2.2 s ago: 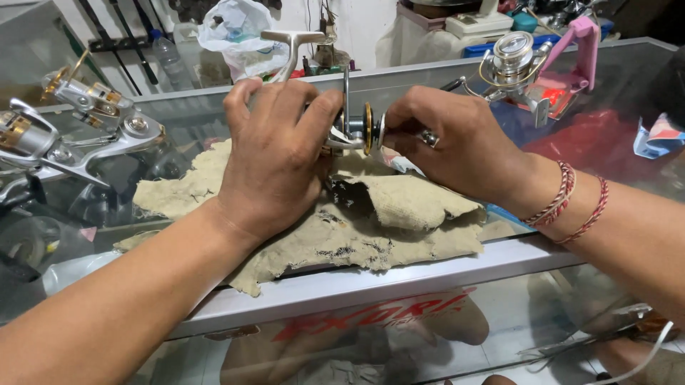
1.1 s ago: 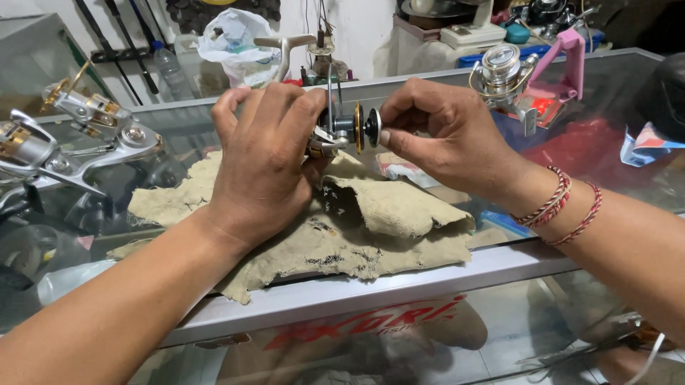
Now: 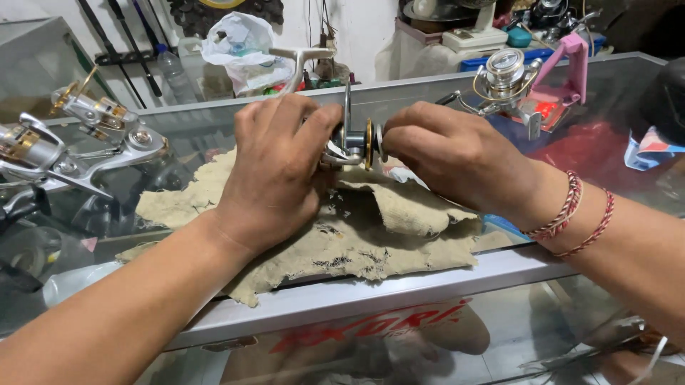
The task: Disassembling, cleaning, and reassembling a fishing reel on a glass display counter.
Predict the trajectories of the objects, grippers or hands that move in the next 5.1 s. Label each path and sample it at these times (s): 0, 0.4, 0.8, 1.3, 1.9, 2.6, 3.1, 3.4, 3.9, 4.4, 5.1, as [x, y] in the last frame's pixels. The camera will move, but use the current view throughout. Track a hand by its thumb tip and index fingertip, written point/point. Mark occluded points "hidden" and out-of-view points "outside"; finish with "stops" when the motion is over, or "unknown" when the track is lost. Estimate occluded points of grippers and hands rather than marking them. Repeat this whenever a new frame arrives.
silver and gold spinning reel with black spool: [337, 144] [337, 144] [337, 144] [337, 138] [330, 127] [337, 133] [336, 129] [336, 133] [331, 135] [331, 147] [313, 126]
round silver drag knob: [380, 142] [383, 148] [385, 147] [380, 137] [372, 127] [383, 134] [381, 130] [379, 133] [376, 137] [376, 143] [360, 121]
left hand: [308, 164]/[335, 115] [332, 146]/[339, 120] [315, 138]/[349, 121] [309, 172]/[334, 113] [296, 155]/[327, 99] [316, 158]/[339, 104] [318, 154]/[337, 101] [318, 153]/[335, 105] [325, 157]/[333, 110] [318, 177]/[337, 121] [315, 146]/[319, 96]
right hand: [399, 136]/[390, 144] [385, 156]/[393, 148] [393, 152]/[394, 149] [402, 137]/[395, 128] [394, 137]/[398, 125] [397, 119]/[399, 135] [387, 127]/[386, 169] [387, 137]/[395, 146] [387, 144]/[385, 133] [383, 146]/[385, 135] [411, 108]/[412, 103]

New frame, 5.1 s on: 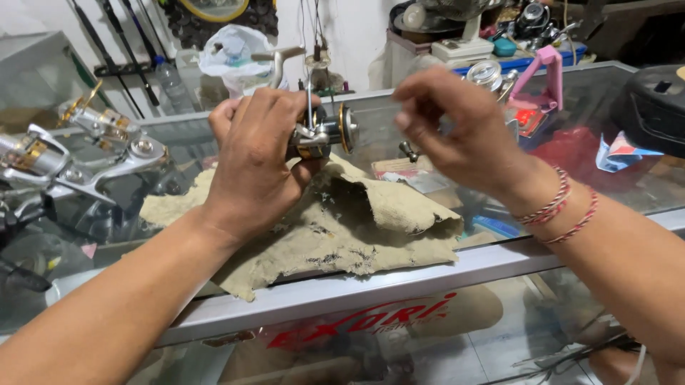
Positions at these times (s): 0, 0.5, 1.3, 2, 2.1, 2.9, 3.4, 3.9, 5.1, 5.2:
silver and gold spinning reel with black spool: [308, 133] [315, 134] [315, 138] [322, 142] [323, 145] [330, 150] [328, 148] [331, 153] stops
round silver drag knob: [352, 127] [360, 129] [358, 133] [364, 135] [367, 140] [373, 146] stops
left hand: [311, 151]/[314, 105] [315, 157]/[320, 108] [301, 164]/[320, 111] [315, 165]/[330, 117] [320, 171]/[335, 118] [332, 180]/[339, 128] [332, 177]/[339, 128] [337, 178]/[339, 127] [336, 181]/[344, 133] [330, 186]/[343, 130]
right hand: [398, 115]/[399, 110] [374, 152]/[372, 132] [378, 149]/[372, 127] [387, 135]/[377, 134] [385, 133]/[375, 135] [380, 151]/[380, 139] [383, 152]/[378, 141] [387, 147]/[391, 141] [388, 151]/[383, 146] [386, 145]/[378, 144]

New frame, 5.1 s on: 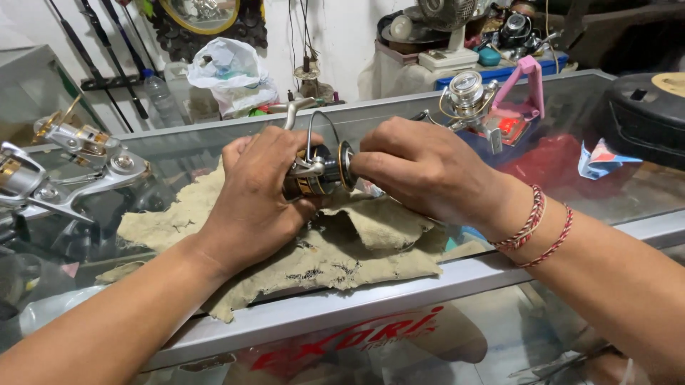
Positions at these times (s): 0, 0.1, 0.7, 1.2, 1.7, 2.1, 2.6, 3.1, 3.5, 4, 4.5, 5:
silver and gold spinning reel with black spool: [308, 169] [307, 169] [315, 175] [288, 150] [260, 130] [245, 120] [256, 93] [263, 72] [257, 85] [257, 84] [245, 76] [264, 84]
round silver drag knob: [351, 165] [349, 163] [357, 175] [331, 139] [269, 85] [251, 65] [252, 21] outside [256, 20] [254, 7] outside [275, 9]
reel crank handle with black grip: [390, 156] [390, 156] [390, 156] [390, 156] [386, 158] [380, 136] [377, 158] [320, 141] [300, 159] [303, 176] [306, 140] [317, 149]
left hand: [315, 197]/[320, 148] [309, 202]/[319, 146] [315, 199]/[323, 151] [330, 186]/[299, 121] [291, 140]/[257, 103] [271, 124]/[238, 88] [274, 83]/[240, 60] [274, 40]/[259, 37] [271, 64]/[261, 57] [274, 63]/[256, 56] [250, 47]/[235, 47] [279, 74]/[257, 45]
right hand: [363, 166]/[359, 162] [362, 160]/[354, 159] [360, 176]/[374, 181] [408, 91]/[397, 114] [386, 171]/[375, 153] [396, 134]/[381, 130] [380, 130]/[370, 117] [330, 109]/[323, 108] [316, 137]/[311, 130] [311, 158]/[332, 137] [309, 152]/[293, 176] [340, 151]/[326, 131]

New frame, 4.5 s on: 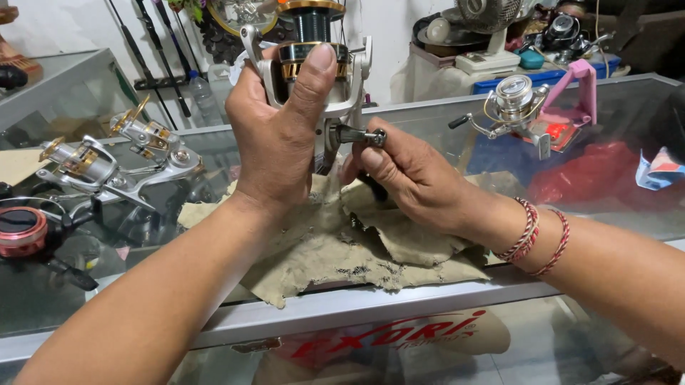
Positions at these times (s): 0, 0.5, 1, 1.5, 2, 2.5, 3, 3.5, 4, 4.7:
silver and gold spinning reel with black spool: [312, 80] [327, 87] [311, 82] [322, 80] [260, 44] [293, 69] [328, 85] [315, 83] [344, 97] [406, 239]
round silver drag knob: [312, 2] [345, 18] [329, 23] [346, 23] [324, 14] [301, 5] [341, 22] [322, 0] outside [411, 124]
reel crank handle with black grip: [369, 141] [371, 149] [388, 132] [386, 125] [355, 131] [372, 128] [402, 123] [396, 123] [414, 175] [500, 239]
tattered beige cloth: [342, 235] [345, 236] [338, 229] [341, 231] [340, 223] [341, 223] [347, 224] [349, 210] [345, 250] [345, 250]
left hand: [323, 54]/[304, 53] [347, 78]/[320, 51] [339, 82]/[305, 48] [347, 91]/[320, 45] [233, 20]/[248, 19] [301, 58]/[283, 53] [343, 71]/[318, 61] [312, 65]/[311, 63] [330, 87]/[347, 64] [421, 256]/[388, 167]
right hand: [365, 152]/[345, 175] [386, 153]/[374, 133] [418, 116]/[419, 89] [401, 100]/[390, 85] [381, 184]/[391, 161] [430, 150]/[447, 120] [441, 110]/[464, 75] [430, 107]/[440, 77] [445, 193]/[442, 174] [517, 196]/[518, 171]

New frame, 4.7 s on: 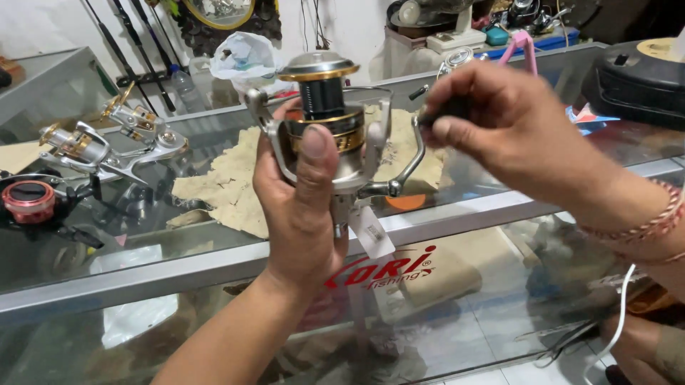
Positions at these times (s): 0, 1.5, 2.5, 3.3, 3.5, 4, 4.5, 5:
silver and gold spinning reel with black spool: [326, 144] [371, 163] [391, 163] [283, 157] [241, 149] [259, 59] [302, 49] [272, 39]
round silver drag knob: [318, 61] [369, 88] [400, 90] [276, 70] [229, 71] [284, 24] [310, 1] [328, 9]
reel crank handle with black grip: [415, 160] [462, 169] [485, 160] [414, 134] [352, 141] [332, 72] [333, 62] [334, 54]
tattered beige cloth: [294, 173] [294, 173] [294, 173] [294, 173] [294, 173] [315, 160] [287, 141] [286, 146]
left hand: [320, 138]/[319, 102] [367, 174]/[355, 115] [404, 174]/[374, 121] [303, 178]/[275, 108] [263, 163]/[226, 108] [273, 49]/[240, 29] [312, 32]/[299, 36] [273, 22]/[264, 14]
right hand: [430, 130]/[430, 110] [459, 137]/[472, 128] [466, 183]/[488, 113] [465, 189]/[490, 82] [435, 175]/[433, 137] [379, 182]/[375, 187] [342, 65]/[355, 80] [373, 63]/[368, 49]

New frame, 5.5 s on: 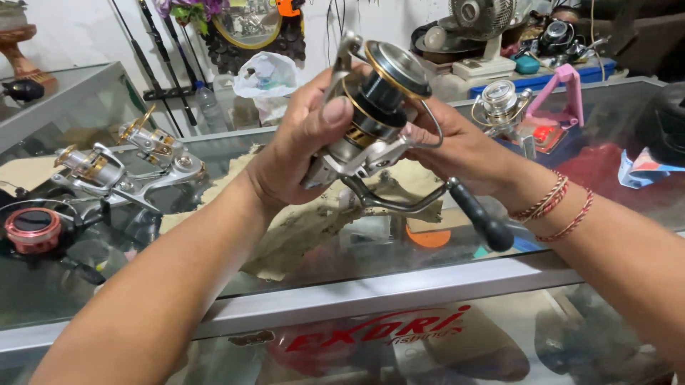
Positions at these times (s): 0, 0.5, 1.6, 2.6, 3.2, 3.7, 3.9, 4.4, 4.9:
silver and gold spinning reel with black spool: [362, 120] [355, 108] [381, 83] [406, 53] [419, 46] [398, 75] [412, 53] [410, 60] [425, 50]
round silver drag knob: [400, 64] [354, 39] [388, 43] [427, 9] [436, 8] [407, 35] [438, 3] [431, 9] [461, 9]
reel crank handle with black grip: [433, 198] [361, 97] [335, 117] [375, 136] [382, 116] [360, 111] [373, 148] [333, 90] [333, 56]
left hand: [350, 112]/[391, 87] [319, 76]/[352, 81] [343, 119]/[292, 23] [400, 169]/[372, 166] [364, 126]/[381, 118] [355, 109]/[360, 100] [254, 90]/[259, 55] [245, 60]/[254, 53] [387, 144]/[395, 121]
right hand: [401, 132]/[367, 110] [419, 122]/[416, 124] [415, 104]/[427, 139] [438, 87]/[449, 130] [448, 79]/[452, 122] [415, 108]/[431, 142] [453, 75]/[467, 108] [458, 71]/[469, 119] [459, 77]/[453, 118]

